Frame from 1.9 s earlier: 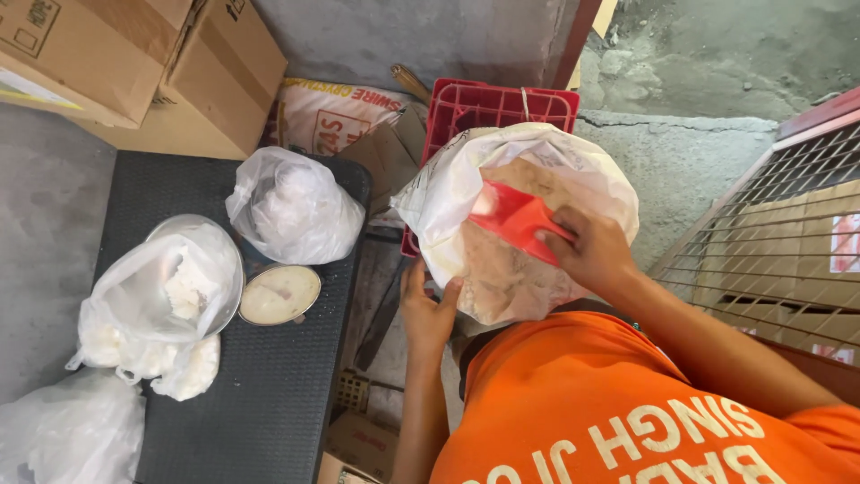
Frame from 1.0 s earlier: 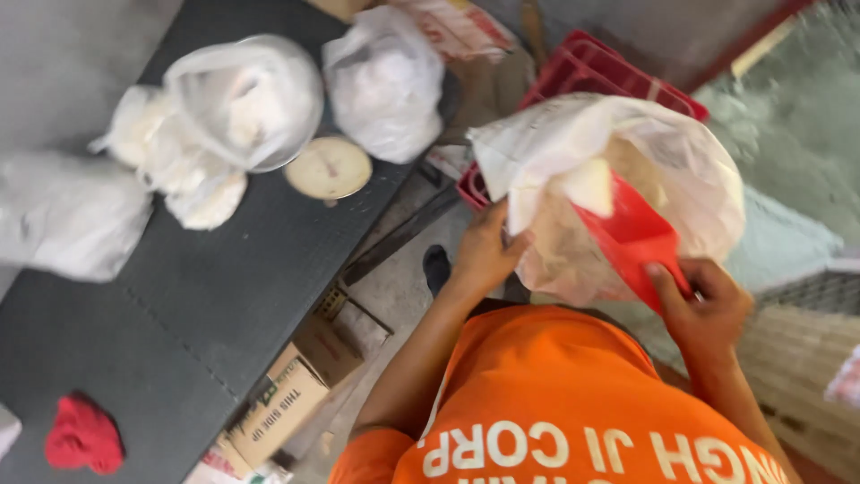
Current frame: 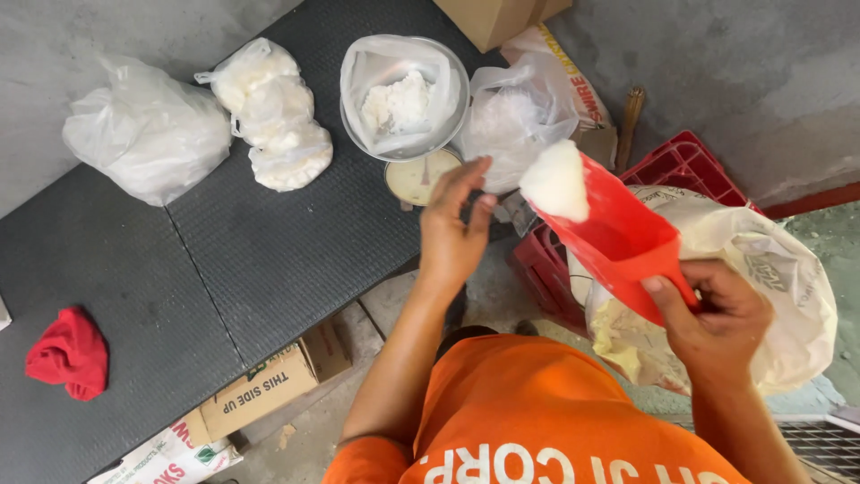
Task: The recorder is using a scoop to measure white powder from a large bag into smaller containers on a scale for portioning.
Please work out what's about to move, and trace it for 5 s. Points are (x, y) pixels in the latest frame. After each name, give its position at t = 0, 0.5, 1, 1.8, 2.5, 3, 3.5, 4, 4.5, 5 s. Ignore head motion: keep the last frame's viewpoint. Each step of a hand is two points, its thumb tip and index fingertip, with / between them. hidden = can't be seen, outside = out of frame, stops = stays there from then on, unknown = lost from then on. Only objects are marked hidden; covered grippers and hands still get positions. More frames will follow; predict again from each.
red plastic scoop: (618, 235) (507, 147) (445, 108) (423, 87) (503, 126) (659, 225) (747, 293) (809, 345) (682, 308) (671, 299)
left hand: (493, 196)/(488, 158) (374, 143)/(360, 107) (380, 134)/(370, 99) (374, 140)/(373, 108) (399, 175)/(388, 141) (560, 270)/(562, 239) (588, 317)/(592, 289) (610, 337)/(619, 303) (624, 353)/(628, 305) (623, 347)/(627, 302)
right hand: (659, 278)/(669, 281) (544, 170)/(557, 168) (463, 114)/(483, 100) (453, 94)/(458, 92) (543, 146)/(554, 146) (693, 265)/(699, 273) (786, 332)/(792, 340) (848, 385)/outside (689, 324)/(704, 324) (674, 315)/(690, 314)

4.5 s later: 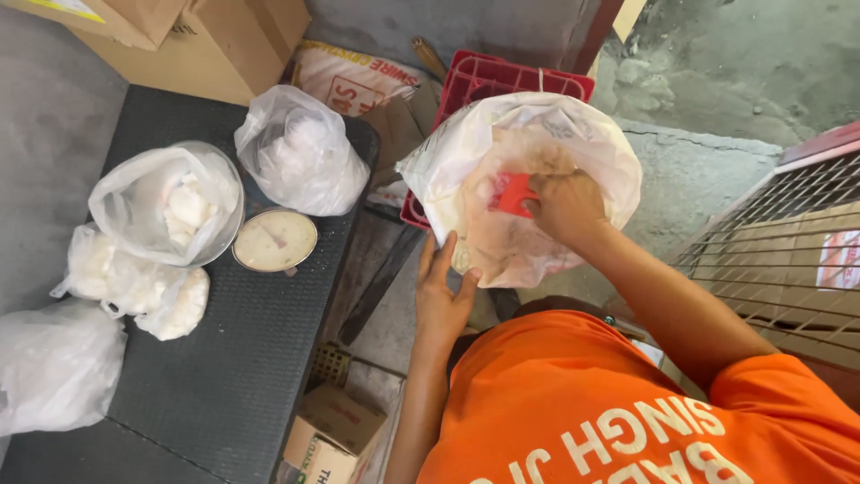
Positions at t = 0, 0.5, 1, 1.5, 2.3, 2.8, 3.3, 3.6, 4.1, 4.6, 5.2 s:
red plastic scoop: (512, 194) (496, 194) (503, 198) (528, 201) (455, 204) (288, 210) (135, 218) (122, 257) (103, 254) (121, 222) (210, 202)
left hand: (477, 272)/(451, 233) (472, 269)/(449, 231) (470, 267)/(444, 230) (470, 267)/(441, 225) (383, 265)/(351, 237) (238, 283)/(193, 258) (202, 276)/(162, 260) (193, 278)/(158, 264) (180, 282)/(141, 266) (184, 273)/(148, 259) (212, 296)/(164, 279)
right hand: (526, 202)/(537, 193) (507, 205)/(519, 194) (518, 206)/(531, 193) (555, 210)/(570, 202) (496, 207)/(504, 206) (321, 203)/(331, 191) (147, 219)/(148, 187) (138, 264)/(133, 241) (135, 259)/(128, 237) (138, 231)/(130, 205) (242, 192)/(251, 188)

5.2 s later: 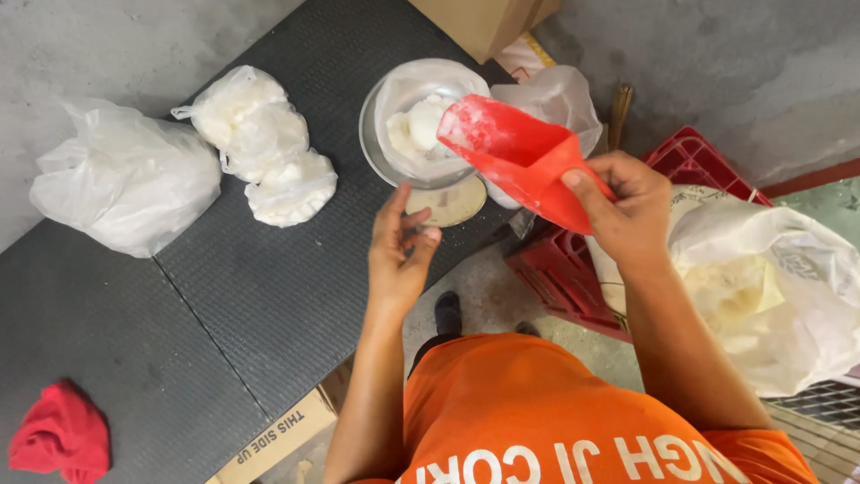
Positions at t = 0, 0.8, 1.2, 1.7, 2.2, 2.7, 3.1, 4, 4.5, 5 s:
red plastic scoop: (524, 159) (626, 275) (720, 325) (818, 399) (695, 338) (693, 343) (697, 342) (744, 366) (744, 363) (683, 325)
left hand: (435, 230)/(404, 185) (572, 321)/(564, 265) (626, 361)/(623, 309) (675, 385)/(690, 345) (655, 391)/(664, 342) (657, 389)/(657, 338) (658, 391)/(653, 338) (637, 392)/(639, 332) (640, 378)/(628, 334) (604, 364)/(592, 321)
right hand: (571, 175)/(576, 176) (683, 303)/(676, 306) (771, 366)/(759, 364) outside (700, 352)/(717, 357) (689, 365)/(707, 366) (708, 367)/(722, 363) (776, 398)/(779, 396) (790, 396)/(796, 394) (736, 357)/(742, 349)

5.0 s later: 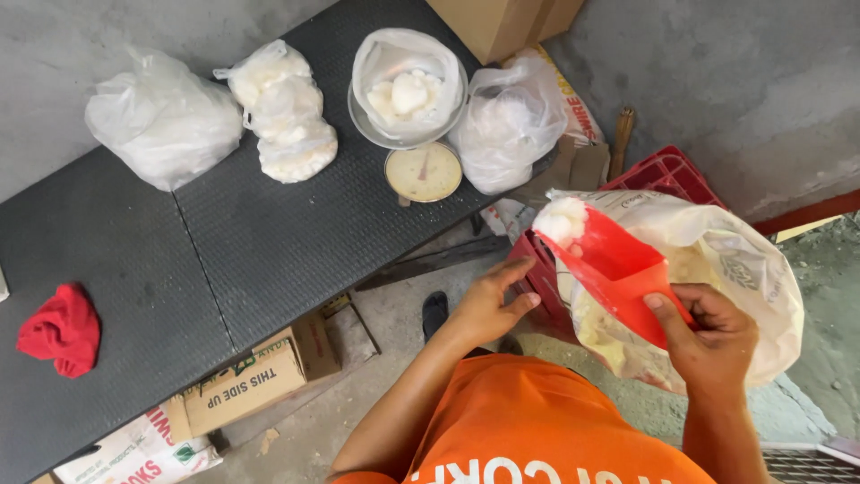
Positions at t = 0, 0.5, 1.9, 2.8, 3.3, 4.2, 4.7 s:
red plastic scoop: (613, 268) (535, 188) (418, 75) (566, 161) (724, 274) (658, 307) (646, 296)
left hand: (535, 299)/(531, 261) (467, 227)/(457, 188) (432, 176)/(428, 145) (526, 230)/(526, 186) (581, 282)/(603, 247) (589, 310)/(593, 268) (587, 307)/(593, 268)
right hand: (656, 297)/(665, 292) (577, 210)/(584, 204) (423, 89)/(443, 72) (608, 181)/(613, 179) (770, 312)/(773, 321) (658, 321)/(677, 324) (649, 315)/(666, 318)

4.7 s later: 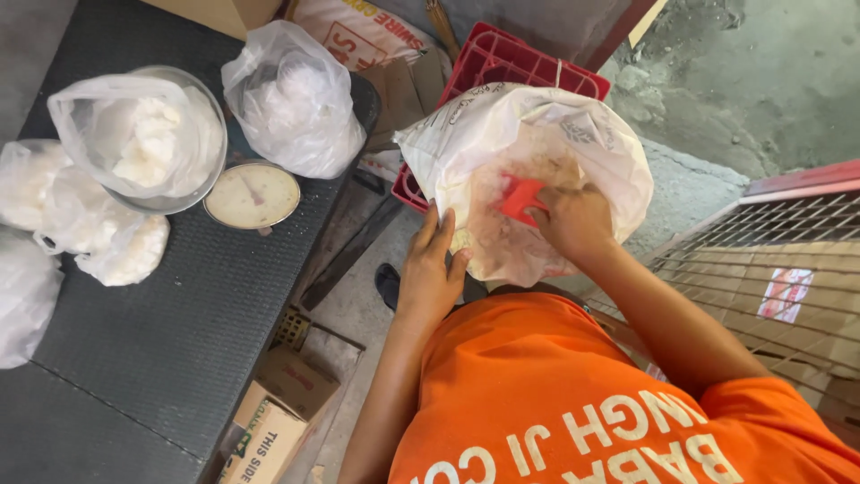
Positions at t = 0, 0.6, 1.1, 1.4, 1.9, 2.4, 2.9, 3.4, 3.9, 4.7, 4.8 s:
red plastic scoop: (519, 198) (508, 203) (546, 212) (547, 206) (406, 168) (230, 149) (135, 134) (126, 115) (251, 121) (575, 165) (605, 188)
left hand: (466, 252)/(449, 213) (469, 250)/(450, 210) (462, 236)/(446, 197) (447, 225)/(429, 187) (310, 222)/(279, 189) (174, 220)/(131, 196) (161, 180)/(121, 155) (157, 186)/(110, 157) (211, 226)/(171, 200) (421, 240)/(412, 208) (446, 246)/(439, 214)
right hand: (530, 213)/(546, 208) (515, 218)/(526, 209) (576, 228)/(587, 215) (585, 223)/(592, 212) (450, 177)/(458, 167) (269, 150)/(275, 126) (167, 153)/(169, 128) (163, 133)/(163, 106) (298, 124)/(303, 118) (624, 189)/(632, 185) (654, 208)/(662, 207)

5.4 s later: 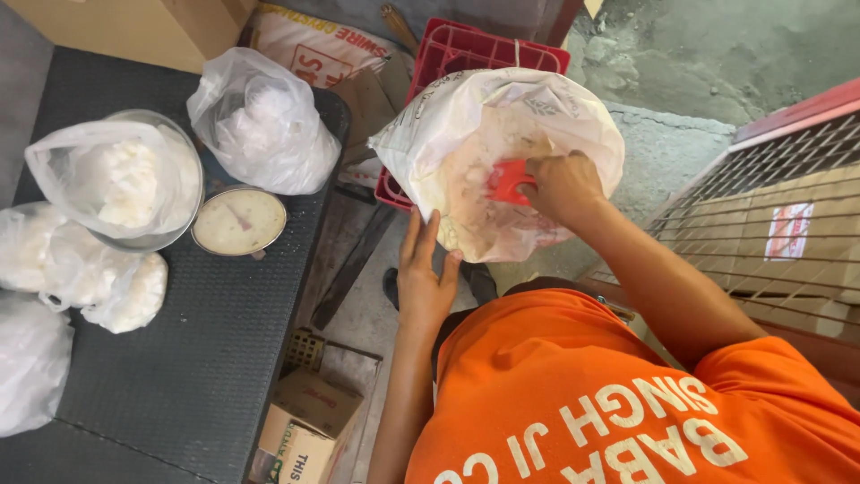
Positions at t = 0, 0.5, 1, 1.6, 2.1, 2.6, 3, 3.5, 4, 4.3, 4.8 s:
red plastic scoop: (508, 180) (494, 181) (482, 189) (509, 183) (468, 177) (293, 184) (122, 190) (70, 214) (52, 200) (75, 187) (223, 149)
left hand: (457, 250)/(433, 212) (456, 251)/(434, 213) (454, 254)/(437, 217) (440, 240)/(413, 207) (381, 239)/(349, 208) (244, 264)/(192, 241) (132, 257)/(75, 243) (145, 246)/(100, 223) (133, 243)/(105, 227) (133, 247)/(78, 233) (196, 250)/(135, 234)
right hand: (521, 190)/(538, 181) (507, 199)/(519, 188) (496, 202)/(505, 185) (545, 198)/(561, 186) (516, 187)/(529, 176) (341, 184)/(349, 162) (163, 181)/(156, 148) (107, 218)/(101, 199) (93, 211)/(90, 188) (111, 188)/(101, 164) (269, 145)/(281, 137)

